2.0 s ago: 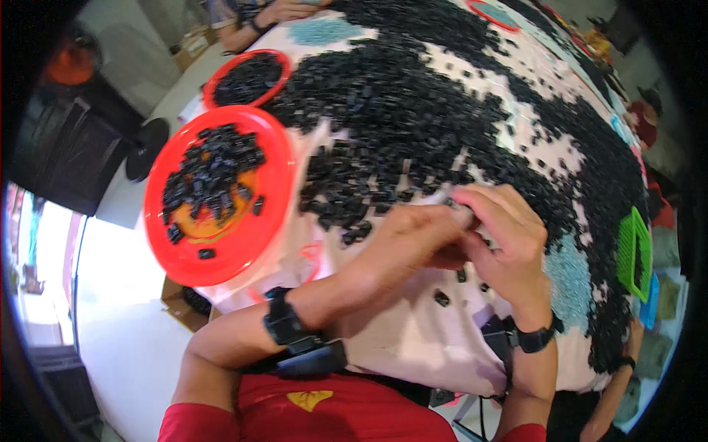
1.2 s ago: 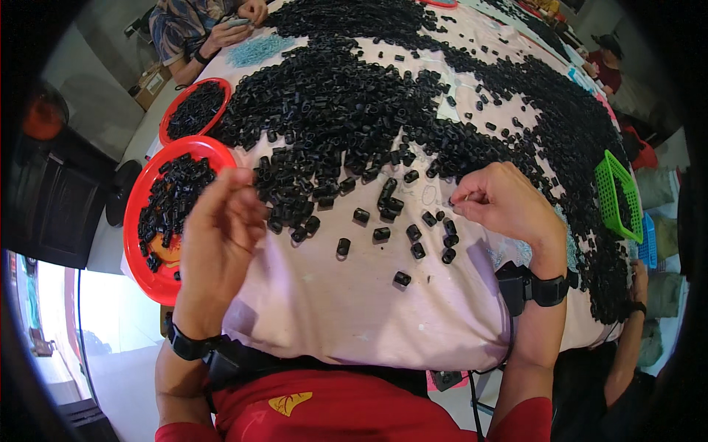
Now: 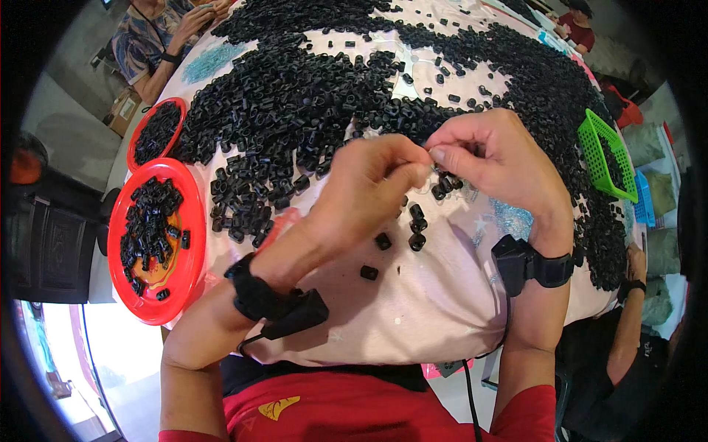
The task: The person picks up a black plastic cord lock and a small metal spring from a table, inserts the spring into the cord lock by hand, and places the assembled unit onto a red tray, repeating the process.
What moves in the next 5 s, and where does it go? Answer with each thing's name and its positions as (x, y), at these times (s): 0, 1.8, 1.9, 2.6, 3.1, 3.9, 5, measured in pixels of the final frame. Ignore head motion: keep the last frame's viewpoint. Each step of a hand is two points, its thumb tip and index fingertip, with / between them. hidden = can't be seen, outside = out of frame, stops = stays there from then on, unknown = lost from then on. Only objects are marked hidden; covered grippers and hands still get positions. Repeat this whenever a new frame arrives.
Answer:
small metal spring: (429, 158) (370, 189) (369, 188) (362, 181) hidden hidden hidden
left hand: (425, 174)/(427, 172) (346, 186)/(368, 184) (347, 186)/(369, 184) (343, 185)/(369, 178) (347, 191)/(371, 184) (345, 191)/(367, 182) (341, 186)/(360, 179)
right hand: (442, 152)/(440, 153) (383, 193)/(383, 184) (383, 192)/(382, 183) (378, 184)/(357, 171) (381, 184)/(367, 175) (386, 183)/(378, 172) (378, 179)/(356, 160)

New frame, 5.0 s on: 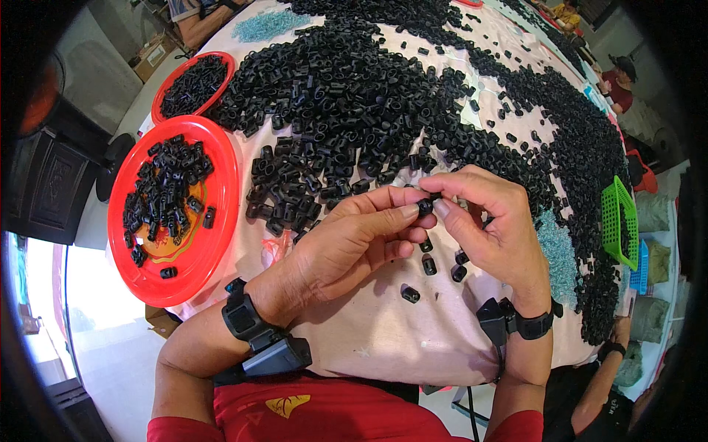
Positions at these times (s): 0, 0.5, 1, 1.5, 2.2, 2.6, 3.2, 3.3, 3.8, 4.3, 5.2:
left hand: (408, 204)/(424, 199) (407, 200)/(420, 195) (417, 213)/(423, 204) (421, 225)/(422, 217) (413, 221)/(412, 219) (425, 202)/(428, 200) (417, 197)/(425, 205) (416, 197)/(425, 205) (413, 201)/(432, 225) (422, 201)/(440, 224) (103, 161)/(121, 148)
right hand: (445, 207)/(431, 181) (447, 206)/(437, 187) (443, 212)/(441, 201) (439, 218)/(440, 210) (436, 220)/(434, 212) (434, 226)/(428, 191) (424, 226)/(421, 182) (423, 224)/(419, 182) (427, 223)/(423, 188) (433, 219)/(425, 188) (536, 365)/(537, 361)

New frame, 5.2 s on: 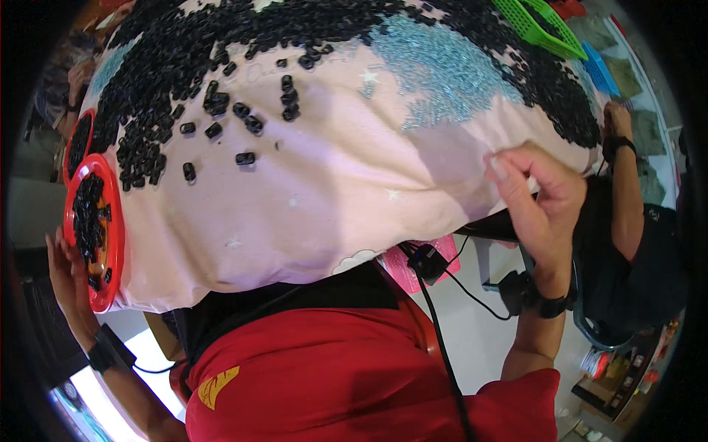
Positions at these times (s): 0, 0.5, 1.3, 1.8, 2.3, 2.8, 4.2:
red plastic chair: (421, 326) (421, 326) hidden hidden (437, 320) (426, 299) (426, 299)
left hand: (50, 242)/(59, 227) (86, 315)/(96, 316) (177, 364)/(182, 366) (189, 321)/(195, 323) (179, 336)/(185, 328) (134, 338)/(147, 350) (210, 313)/(213, 293)
right hand: (489, 167)/(489, 163) (416, 274)/(420, 278) (385, 296)/(386, 302) (370, 325)/(371, 330) (395, 262)/(393, 265) (418, 263)/(413, 264) (356, 207)/(352, 205)

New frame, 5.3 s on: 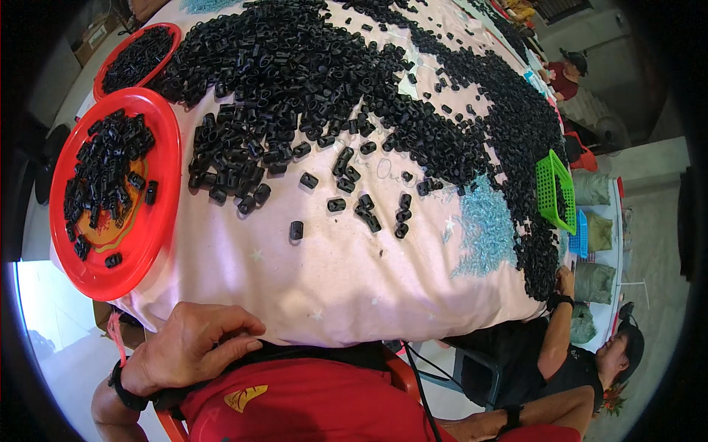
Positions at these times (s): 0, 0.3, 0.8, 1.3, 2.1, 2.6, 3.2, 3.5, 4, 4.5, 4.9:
bunch of bluish metal springs: hidden hidden hidden hidden (457, 211) (457, 211) (457, 211) (455, 221) (447, 205) (443, 213) (376, 223)
left hand: (258, 349)/(256, 333) (249, 358)/(244, 340) (237, 343)/(238, 335) (222, 344)/(221, 342) (306, 306)/(301, 281) (358, 219)/(363, 203) (334, 196)/(342, 180) (366, 206)/(377, 180) (397, 200)/(409, 179) (418, 228)/(422, 203) (341, 245)/(348, 221)
right hand: (425, 436)/(408, 421) outside/(398, 427) (431, 417)/(426, 414) (473, 240)/(470, 230) (485, 101)/(466, 98) (435, 91)/(417, 100) (437, 169)/(442, 166) (440, 214)/(453, 198) (442, 224)/(466, 201) (431, 230)/(446, 198) (387, 238)/(392, 192)

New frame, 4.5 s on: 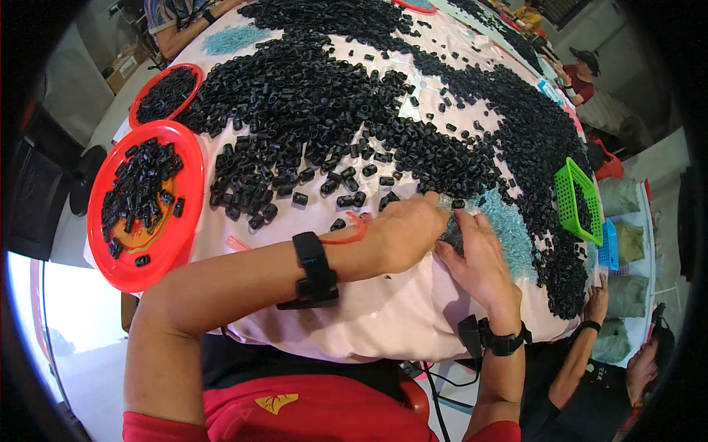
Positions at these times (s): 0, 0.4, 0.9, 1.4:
bunch of bluish metal springs: (451, 230) (376, 237) (361, 242) (361, 242)
black plastic cord lock: hidden hidden (387, 207) (391, 182)
left hand: (429, 246)/(432, 222) (347, 259)/(354, 237) (328, 276)/(332, 252) (325, 254)/(330, 230)
right hand: (442, 249)/(457, 216) (392, 254)/(397, 210) (400, 223)/(398, 203) (405, 186)/(402, 179)

